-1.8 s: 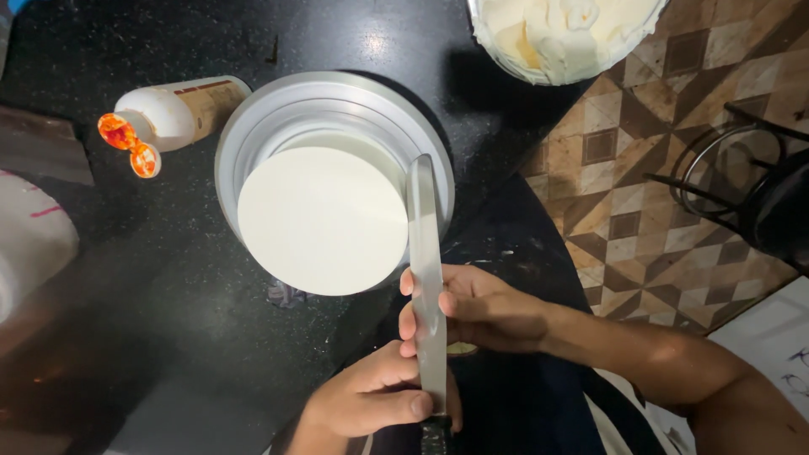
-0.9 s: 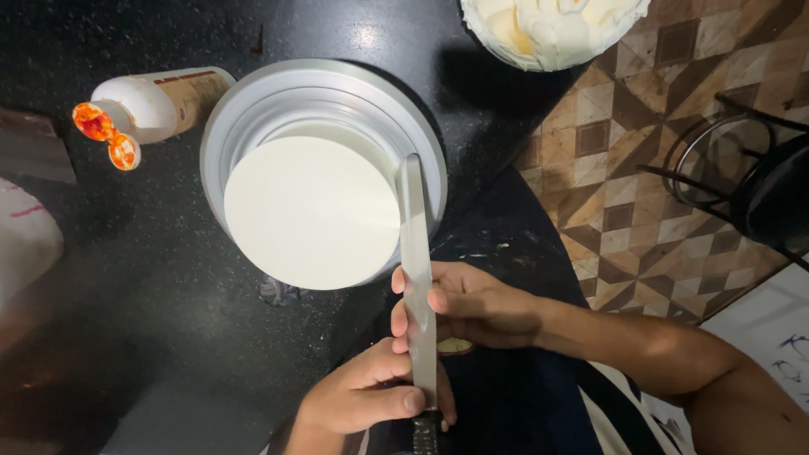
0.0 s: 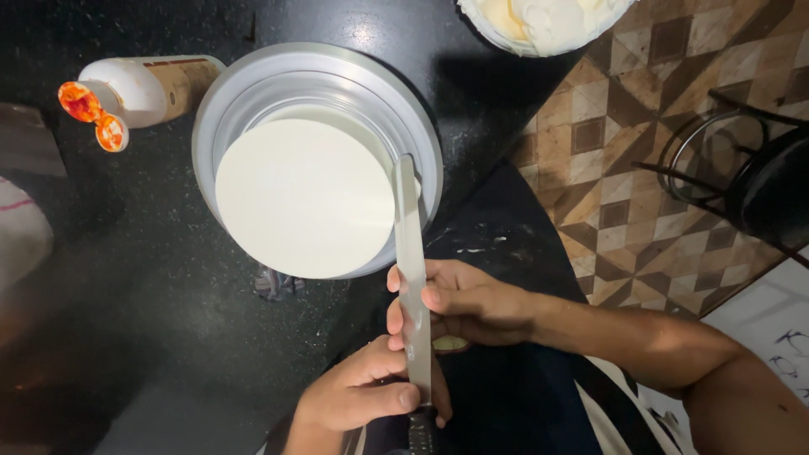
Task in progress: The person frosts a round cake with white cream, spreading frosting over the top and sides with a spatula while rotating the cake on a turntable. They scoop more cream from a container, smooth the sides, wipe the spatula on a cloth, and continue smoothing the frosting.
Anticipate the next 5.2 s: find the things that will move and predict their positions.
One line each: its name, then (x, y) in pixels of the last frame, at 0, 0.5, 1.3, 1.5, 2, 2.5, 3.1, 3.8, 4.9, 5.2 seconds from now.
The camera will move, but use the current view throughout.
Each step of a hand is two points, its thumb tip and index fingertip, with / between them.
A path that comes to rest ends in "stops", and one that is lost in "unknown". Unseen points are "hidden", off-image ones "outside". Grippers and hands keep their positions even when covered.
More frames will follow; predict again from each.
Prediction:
metal icing spatula with black handle: (415, 303) (415, 305) (422, 301) (550, 100) (562, 145) (499, 153) (484, 165) outside (150, 286) (272, 285)
round white frosted cake: (305, 197) (305, 197) (305, 197) (262, 189) (247, 170) (247, 170) (247, 170) (244, 104) (223, 30) (223, 30)
silver cake turntable: (316, 161) (316, 161) (316, 161) (280, 162) (267, 144) (267, 144) (267, 144) (264, 103) (237, 51) (237, 51)
dark gray wiping cloth: (277, 283) (277, 283) (277, 283) (277, 283) (277, 283) (277, 283) (277, 283) (277, 283) (159, 294) (152, 257)
left hand: (411, 396)/(440, 404) (413, 394)/(440, 404) (400, 398)/(429, 403) (144, 195)/(184, 205) (448, 253)/(458, 239) (400, 233)/(398, 213) (399, 224)/(396, 201) (278, 194)/(287, 172) (202, 279)/(194, 263) (158, 247)/(152, 239)
right hand: (427, 291)/(394, 287) (426, 291)/(396, 289) (434, 281)/(399, 275) (577, 62)/(528, 56) (567, 137)/(557, 152) (498, 165)/(494, 110) (487, 179)/(481, 126) (571, 41)/outside (210, 286)/(198, 268) (299, 295)/(273, 274)

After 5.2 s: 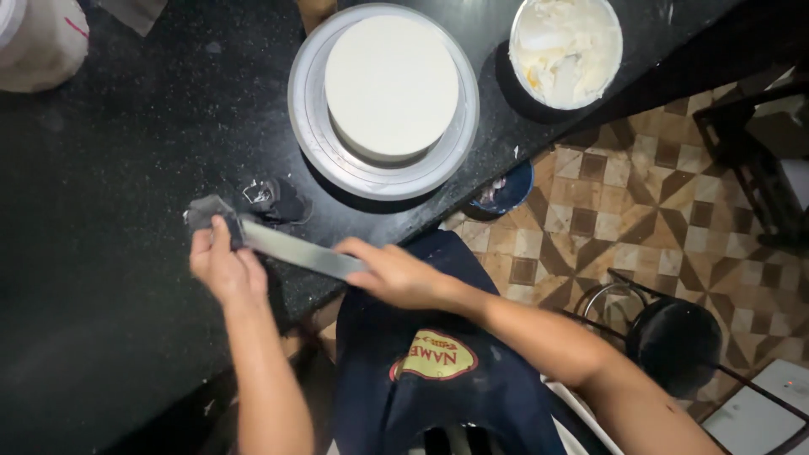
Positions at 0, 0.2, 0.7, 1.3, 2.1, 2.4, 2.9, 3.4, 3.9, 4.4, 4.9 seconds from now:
metal icing spatula with black handle: (331, 263) (400, 274) (563, 186) (470, 210) (446, 174) stops
round white frosted cake: (391, 86) (391, 86) (368, 91) (374, 101) stops
dark gray wiping cloth: (227, 215) (268, 177) (301, 178) stops
left hand: (216, 218)/(215, 210) (276, 177)/(279, 159) (315, 185)/(329, 172) (444, 287)/(420, 303) (438, 218)/(442, 237) (439, 216)/(445, 235) (448, 197)/(458, 230) (448, 208)/(457, 239) (449, 207)/(454, 238) (449, 204)/(455, 240) (450, 199)/(457, 238)
right hand: (351, 277)/(335, 254) (446, 299)/(424, 278) (571, 237)/(541, 213) (495, 174)/(455, 172) (464, 157)/(421, 174) (460, 159)/(421, 178) (465, 160)/(422, 180) (466, 159)/(425, 179) (465, 161)/(426, 179) stops

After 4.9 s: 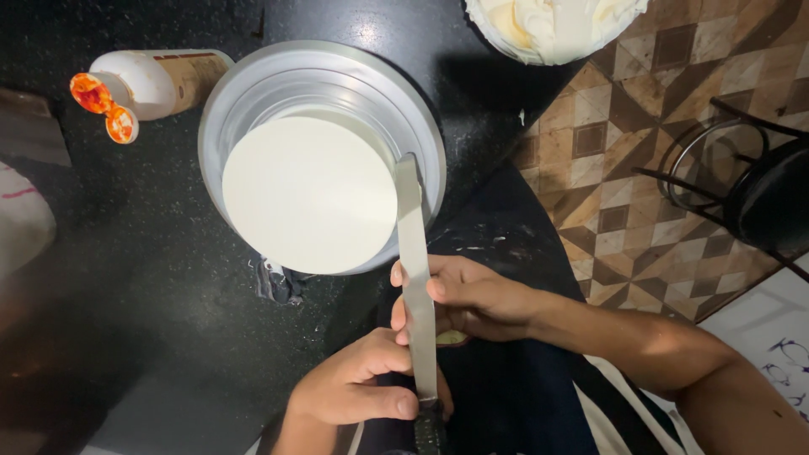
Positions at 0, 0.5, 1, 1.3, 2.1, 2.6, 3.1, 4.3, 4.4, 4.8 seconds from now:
metal icing spatula with black handle: (418, 301) (415, 304) (415, 309) (415, 311) (413, 318) (577, 33) (552, 174) (517, 170) (567, 122) (621, 1)
round white frosted cake: (310, 193) (310, 193) (310, 193) (310, 193) (310, 193) (293, 129) (283, 211) (283, 211) (290, 160) (261, 100)
silver cake turntable: (322, 157) (322, 157) (322, 157) (322, 157) (322, 157) (305, 121) (291, 208) (291, 208) (298, 159) (288, 83)
left hand: (409, 409)/(438, 404) (406, 408)/(436, 405) (408, 413)/(439, 409) (406, 415)/(439, 409) (405, 422)/(441, 412) (157, 144)/(180, 128) (450, 246)/(450, 220) (390, 203)/(379, 172) (330, 173)/(328, 154) (304, 189)/(286, 170)
right hand: (434, 281)/(397, 281) (430, 281)/(396, 282) (428, 285)/(394, 287) (429, 286)/(396, 288) (425, 292)/(394, 296) (586, 43)/(560, 65) (554, 185)/(565, 132) (522, 184)/(520, 130) (571, 130)/(578, 75) (600, 67)/(624, 13)

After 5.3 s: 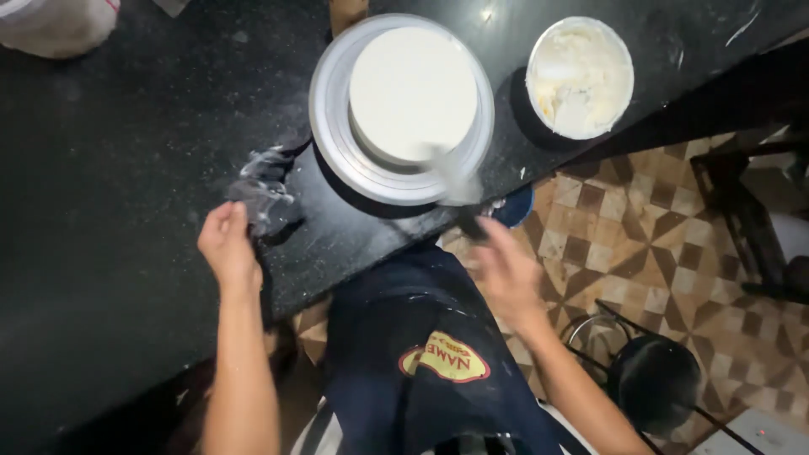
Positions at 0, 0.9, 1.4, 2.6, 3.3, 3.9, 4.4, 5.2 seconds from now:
metal icing spatula with black handle: (465, 209) (416, 265) (534, 227) (465, 204) (449, 191) stops
dark gray wiping cloth: (264, 196) (220, 213) (233, 233) stops
left hand: (247, 210)/(246, 203) (223, 217)/(190, 201) (265, 141)/(260, 133) (444, 262)/(452, 268) (435, 242)/(445, 256) (434, 251)/(442, 265) (432, 250)/(439, 264) (436, 243)/(444, 260)
right hand: (482, 251)/(485, 219) (432, 286)/(430, 264) (548, 239)/(528, 217) (489, 182)/(445, 186) (467, 172)/(429, 182) stops

